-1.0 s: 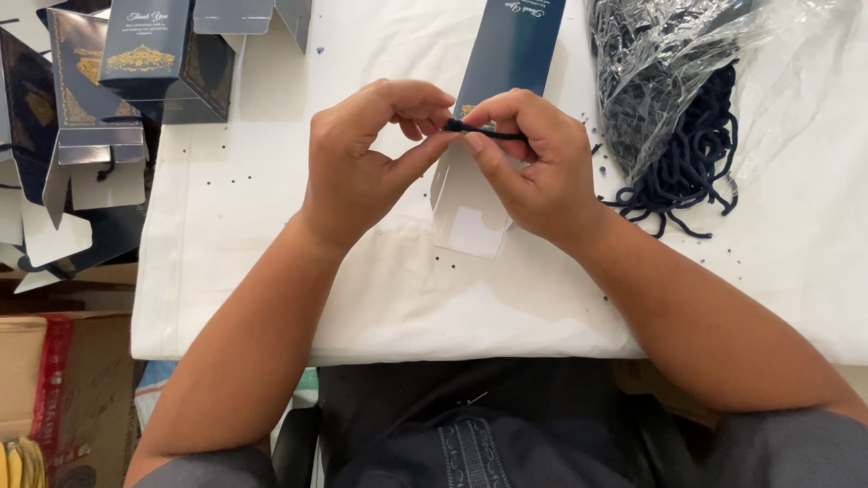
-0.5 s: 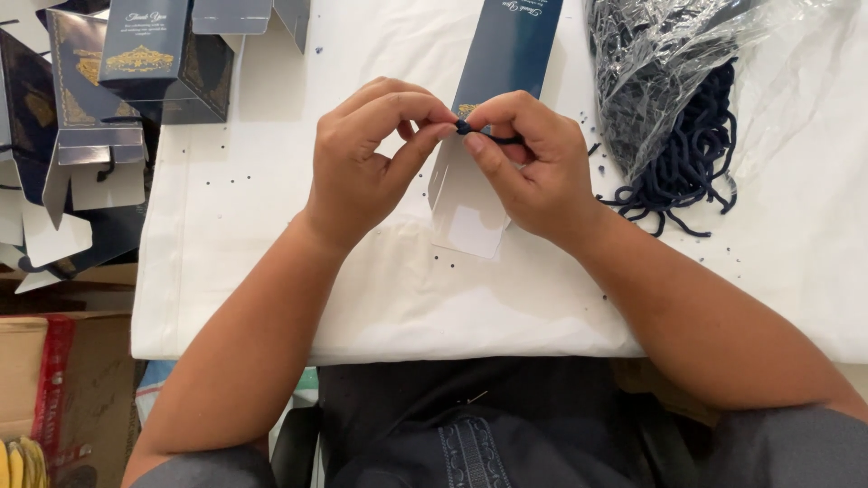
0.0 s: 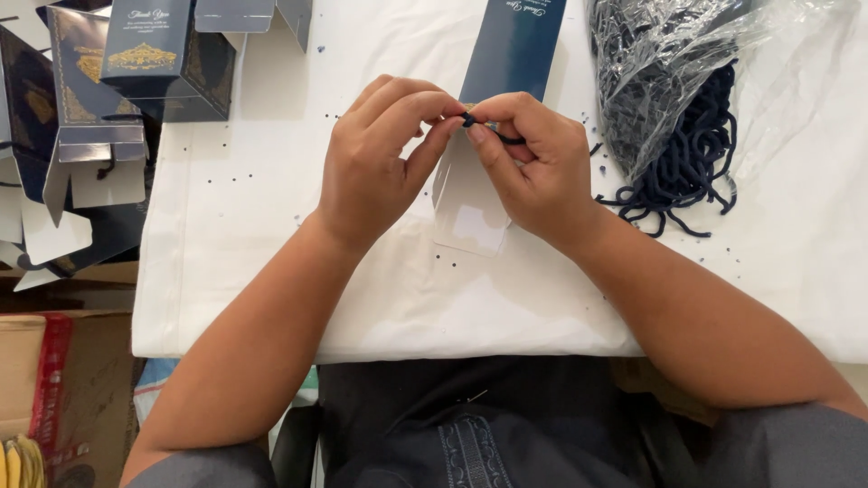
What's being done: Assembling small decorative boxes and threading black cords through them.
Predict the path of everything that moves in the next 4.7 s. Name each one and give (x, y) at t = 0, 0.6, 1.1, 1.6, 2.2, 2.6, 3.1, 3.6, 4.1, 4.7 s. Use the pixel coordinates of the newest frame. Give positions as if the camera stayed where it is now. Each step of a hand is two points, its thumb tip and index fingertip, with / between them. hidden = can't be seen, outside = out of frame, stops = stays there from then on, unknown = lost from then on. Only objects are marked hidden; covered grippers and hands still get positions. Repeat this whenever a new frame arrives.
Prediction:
navy gift box with gold ornament: (507, 73) (507, 73) (507, 73) (507, 73) (507, 73) (507, 73) (470, 39) (456, 31) (476, 21) (501, 10)
black cord with knotted end: (505, 138) (500, 143) (493, 137) (480, 132) (494, 136) (492, 148) (475, 123) (539, 60) (471, 123) (479, 168)
left hand: (453, 112)/(456, 115) (442, 104)/(443, 112) (472, 138)/(466, 101) (453, 125)/(445, 125) (466, 197)/(455, 168) (470, 173)/(438, 173) (431, 158)/(412, 99) (412, 132)/(396, 78) (432, 100)/(440, 99) (402, 66)/(441, 114)
right hand: (476, 127)/(473, 128) (471, 133)/(474, 140) (480, 126)/(468, 130) (483, 127)/(475, 135) (505, 134)/(483, 106) (544, 112)/(555, 128) (505, 135)/(511, 144) (601, 47)/(598, 68) (503, 133)/(472, 130) (480, 127)/(483, 159)

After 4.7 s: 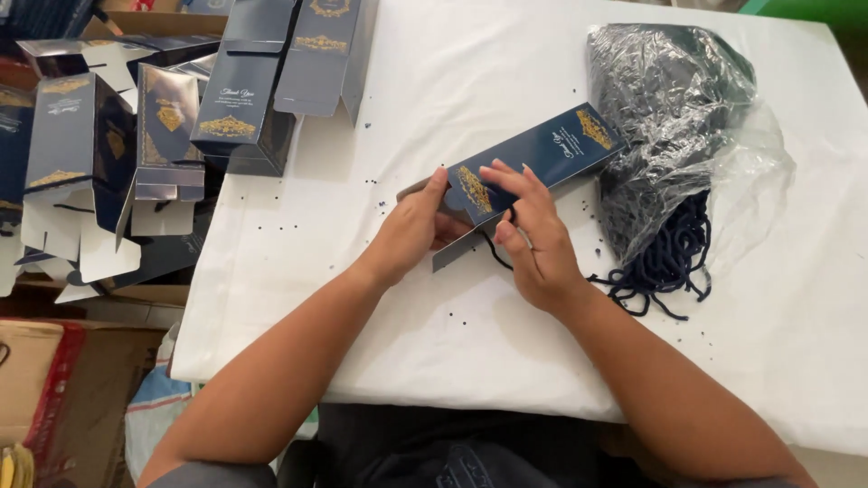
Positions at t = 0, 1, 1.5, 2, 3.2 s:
navy gift box with gold ornament: (529, 165) (482, 120) (502, 143) (495, 145) (504, 140)
black cord with knotted end: (496, 253) (505, 220) (518, 217) (517, 219) (493, 211)
left hand: (441, 166)/(465, 197) (443, 176)/(452, 176) (482, 196)/(466, 191) (481, 211)/(464, 200) (479, 242)/(476, 218)
right hand: (501, 224)/(499, 245) (530, 191)/(514, 186) (530, 193)/(512, 200) (499, 206)/(499, 201) (503, 200)/(500, 204)

